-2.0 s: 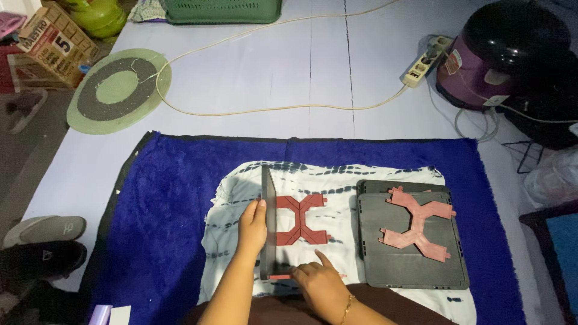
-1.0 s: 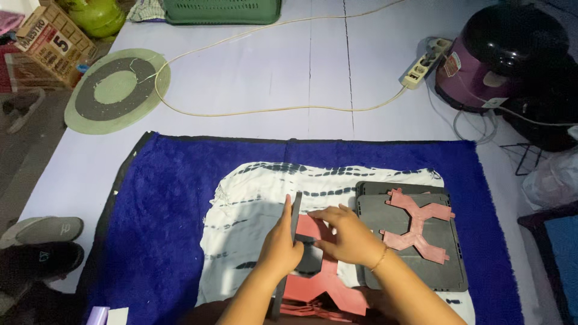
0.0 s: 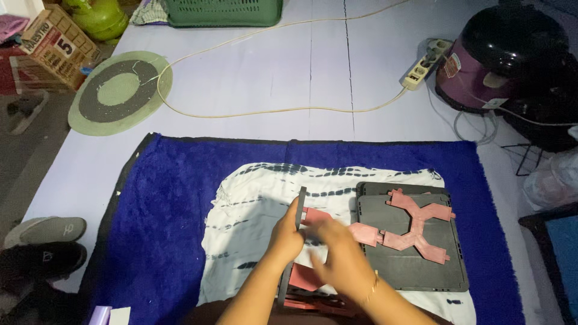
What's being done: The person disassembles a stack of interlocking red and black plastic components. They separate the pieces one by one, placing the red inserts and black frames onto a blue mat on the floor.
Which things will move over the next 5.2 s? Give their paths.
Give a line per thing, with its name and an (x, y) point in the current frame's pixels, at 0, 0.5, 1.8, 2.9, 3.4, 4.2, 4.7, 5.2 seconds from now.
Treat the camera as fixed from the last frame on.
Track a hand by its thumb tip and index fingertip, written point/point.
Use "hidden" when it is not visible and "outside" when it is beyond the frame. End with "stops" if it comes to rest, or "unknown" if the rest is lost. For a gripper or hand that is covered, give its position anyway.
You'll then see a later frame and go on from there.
black plastic panel: (293, 246) (294, 245) (294, 244) (285, 224) (309, 245) (311, 239) (310, 238) (306, 236)
red X-shaped plastic insert: (332, 253) (337, 249) (341, 255) (424, 237) stops
red X-shaped plastic insert: (318, 305) hidden (320, 307) (329, 276) (354, 269) (352, 268) (352, 266) (349, 254)
left hand: (303, 233)/(298, 196) (300, 231)/(299, 196) (299, 231)/(298, 195) (289, 197)/(278, 174) (315, 262)/(302, 201) (317, 244)/(306, 210) (315, 242)/(305, 209) (311, 241)/(301, 205)
right hand: (310, 254)/(305, 231) (294, 291)/(295, 259) (323, 232)/(320, 208) (315, 288)/(305, 272) (331, 242)/(327, 219) (321, 239)/(319, 214) (321, 238)/(319, 207) (309, 302)/(307, 268)

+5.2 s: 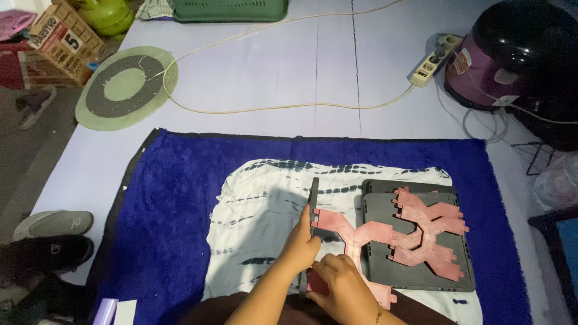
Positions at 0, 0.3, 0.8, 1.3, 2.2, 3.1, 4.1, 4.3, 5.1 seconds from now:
black plastic panel: (310, 233) (309, 234) (298, 232) (282, 234) (292, 211) (280, 207) stops
red X-shaped plastic insert: (352, 251) (351, 250) (371, 254) (427, 229) (428, 230) (428, 230) (429, 226) (431, 226) (327, 259)
left hand: (315, 238)/(304, 202) (312, 238)/(303, 202) (297, 233)/(292, 200) (273, 228)/(266, 206) (255, 223)/(244, 219) (241, 233)/(236, 215) (269, 256)/(259, 250) (269, 273)/(259, 265) (276, 263)/(264, 241)
right hand: (312, 298)/(309, 265) (313, 298)/(309, 265) (332, 296)/(325, 275) (401, 246)/(394, 231) (327, 240)/(329, 225) (315, 235)/(317, 211) (434, 227)/(449, 230) (418, 230)/(443, 231) (336, 259)/(328, 251)

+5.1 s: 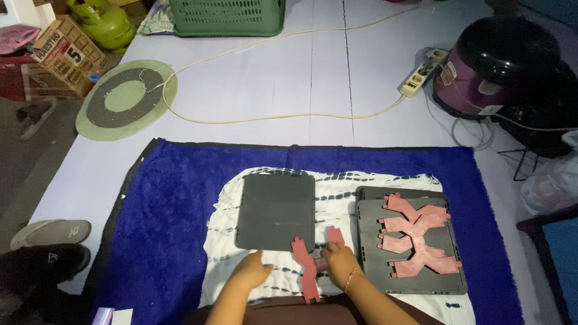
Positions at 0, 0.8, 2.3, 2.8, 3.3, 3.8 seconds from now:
red X-shaped plastic insert: (419, 246) (416, 245) (327, 260) (327, 261) hidden hidden
red X-shaped plastic insert: (415, 226) (415, 226) (413, 228) (385, 231) (326, 262) (328, 261)
left hand: (271, 267)/(259, 246) (310, 280)/(297, 275) (310, 279)/(306, 266) (308, 277)/(304, 277) (306, 269)/(304, 272) (306, 277)/(309, 262)
right hand: (330, 263)/(322, 255) (403, 245)/(418, 245) (402, 231)/(423, 229) (384, 234)/(390, 226) (338, 265)/(328, 256) (428, 246)/(470, 253)

